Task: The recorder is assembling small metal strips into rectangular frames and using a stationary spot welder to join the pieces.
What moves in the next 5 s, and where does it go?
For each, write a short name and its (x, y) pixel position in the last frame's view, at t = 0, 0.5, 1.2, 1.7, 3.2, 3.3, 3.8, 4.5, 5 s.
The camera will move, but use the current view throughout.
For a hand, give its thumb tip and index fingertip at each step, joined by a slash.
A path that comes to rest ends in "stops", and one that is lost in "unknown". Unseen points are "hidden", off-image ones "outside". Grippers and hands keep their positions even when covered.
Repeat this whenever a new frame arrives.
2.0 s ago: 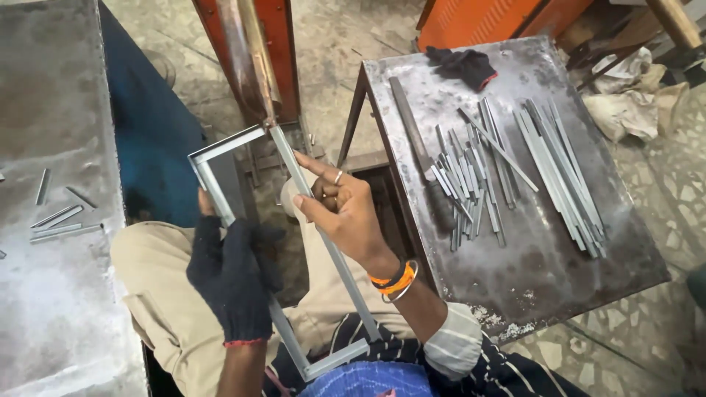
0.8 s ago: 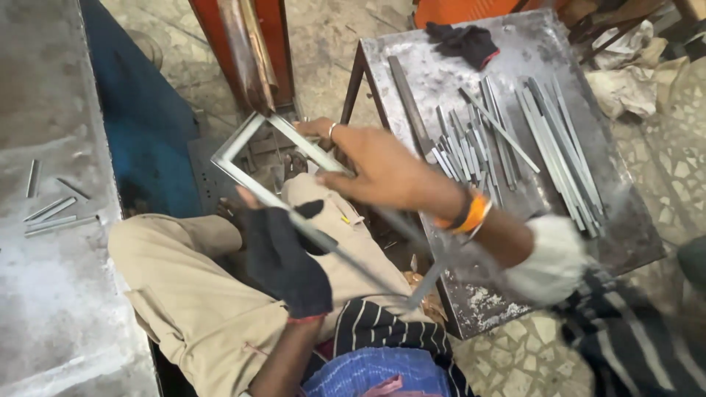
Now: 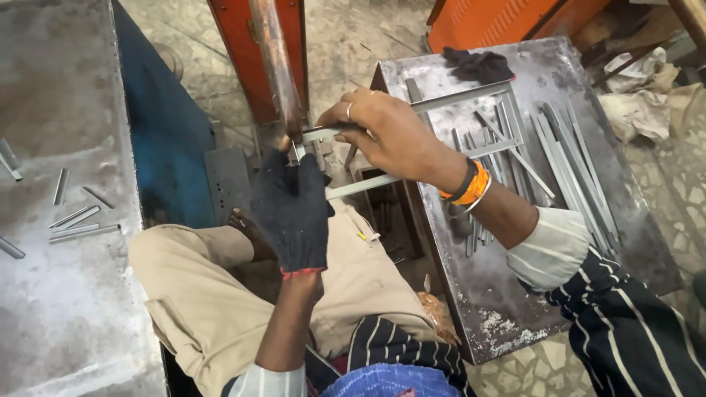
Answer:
rectangular metal frame: (406, 140) (415, 142) (423, 145) (427, 152) (416, 151) (414, 152) (408, 170) (264, 240) (197, 235)
left hand: (311, 161)/(291, 139) (306, 159)/(295, 144) (307, 156)/(313, 160) (307, 156)/(312, 156) (310, 165)/(300, 161) (311, 167)/(302, 166) (283, 181)/(301, 182) (320, 184)/(319, 171) (170, 187)/(222, 208)
right hand: (342, 137)/(324, 122) (345, 141)/(327, 127) (348, 144)/(328, 129) (348, 145)/(326, 127) (351, 150)/(325, 135) (351, 153)/(325, 137) (350, 146)/(324, 127) (306, 196)/(297, 162) (325, 180)/(328, 153)

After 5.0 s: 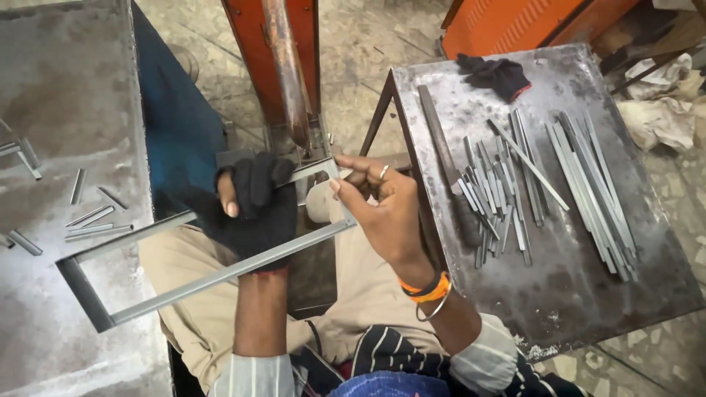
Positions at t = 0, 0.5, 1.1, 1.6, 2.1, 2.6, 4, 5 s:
rectangular metal frame: (207, 240) (185, 233) (200, 233) (37, 268) (27, 344) (2, 369) hidden hidden
long metal strip: (529, 164) (529, 164) (529, 164) (529, 164) (529, 164) (529, 164) (465, 185) (360, 201)
left hand: (184, 190)/(233, 211) (178, 159)/(218, 207) (169, 155)/(210, 202) (126, 202)/(159, 240) (62, 355)/(51, 350) (206, 207)/(200, 206) (451, 158)/(450, 159) (392, 176)/(387, 168)
right hand: (334, 186)/(337, 159) (320, 183)/(321, 155) (334, 176)/(337, 167) (271, 228)/(272, 217) (263, 253)/(266, 244) (307, 230)/(310, 223) (459, 190)/(462, 187) (443, 180)/(450, 159)

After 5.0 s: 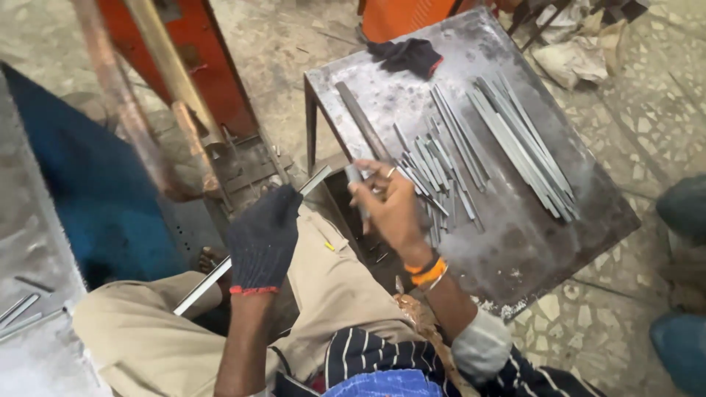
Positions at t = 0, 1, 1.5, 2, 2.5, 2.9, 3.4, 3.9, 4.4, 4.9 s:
long metal strip: (252, 243) (93, 309) (11, 332) outside (4, 324) (141, 269) (351, 226) (361, 219) (372, 212) (291, 189)
short metal strip: (359, 194) (266, 226) (232, 224) (223, 216) (221, 223) (284, 206) hidden hidden hidden (417, 191)
short metal strip: hidden hidden hidden hidden hidden hidden hidden (410, 157) (324, 192) (186, 231)
left hand: (297, 199)/(292, 192) (201, 234)/(187, 236) (157, 234)/(142, 237) (147, 224)/(134, 230) (152, 233)/(140, 245) (190, 245)/(180, 239) (338, 225)/(336, 219) (340, 207)/(331, 203) (338, 206)/(327, 188) (195, 244)/(168, 215)
right hand: (355, 187)/(359, 163) (257, 230)/(250, 197) (224, 229)/(216, 192) (213, 220)/(208, 190) (215, 224)/(203, 192) (277, 205)/(281, 152) (356, 230)/(345, 208) (426, 172)/(429, 169) (331, 195)/(341, 188) (269, 196)/(269, 180)

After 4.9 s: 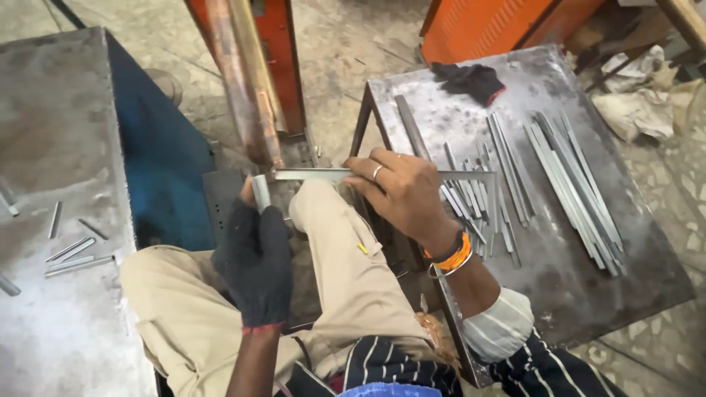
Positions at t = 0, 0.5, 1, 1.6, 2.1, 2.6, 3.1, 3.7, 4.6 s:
long metal strip: (384, 175) (387, 171) (396, 166) (407, 165) (384, 206) (377, 216) (391, 226) (389, 230) (392, 234)
short metal strip: (493, 201) (495, 187) (501, 184) (515, 196) (301, 172) (295, 193) (319, 174) (336, 152) (342, 151)
short metal strip: (264, 201) (280, 203) (284, 202) (307, 194) (489, 190) (466, 193) (493, 235) (493, 280) (491, 289)
long metal strip: hidden hidden hidden hidden hidden (523, 157) (508, 153) stops
left hand: (269, 213)/(251, 183) (284, 211)/(271, 183) (288, 206)/(274, 183) (295, 219)/(309, 230) (378, 213)/(388, 206) (363, 214)/(366, 211) (379, 219)/(384, 217) (383, 219)/(388, 221) (384, 220)/(389, 224)
right hand: (345, 182)/(349, 166) (341, 185)/(347, 168) (345, 182)/(349, 166) (370, 176)/(376, 164) (436, 208)/(420, 223) (487, 189)/(488, 188) (503, 177)/(504, 175) (507, 171)/(516, 166) (512, 167)/(523, 167)

